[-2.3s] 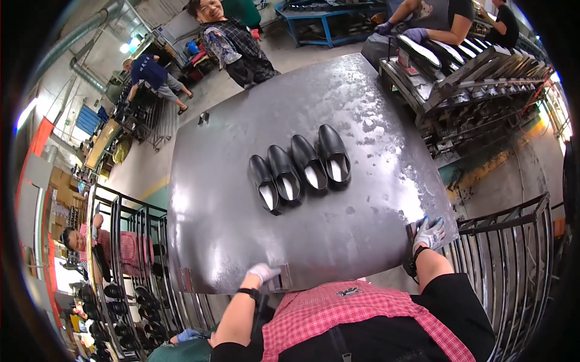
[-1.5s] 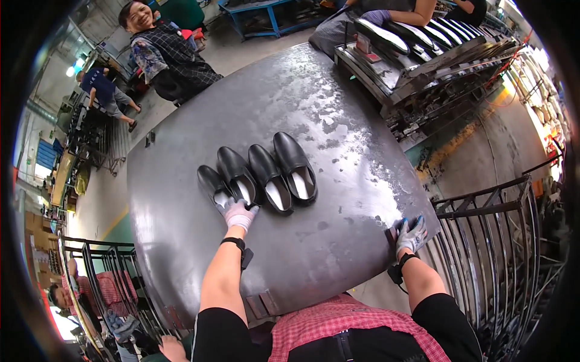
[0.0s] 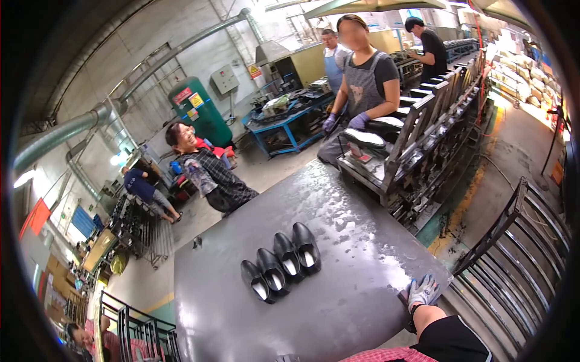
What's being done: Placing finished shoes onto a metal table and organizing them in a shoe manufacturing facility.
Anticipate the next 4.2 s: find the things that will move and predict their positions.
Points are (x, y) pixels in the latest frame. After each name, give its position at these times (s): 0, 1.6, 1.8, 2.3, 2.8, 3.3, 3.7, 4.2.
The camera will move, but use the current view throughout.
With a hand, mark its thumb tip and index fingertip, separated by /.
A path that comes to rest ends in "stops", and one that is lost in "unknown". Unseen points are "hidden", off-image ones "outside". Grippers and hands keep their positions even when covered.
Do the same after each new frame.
left hand: outside/(284, 357) (293, 337)/(293, 336) (298, 358)/(291, 356) (297, 357)/(292, 356) (301, 355)/(294, 355) (301, 356)/(287, 351) (300, 360)/(288, 352) (298, 355)/(288, 349)

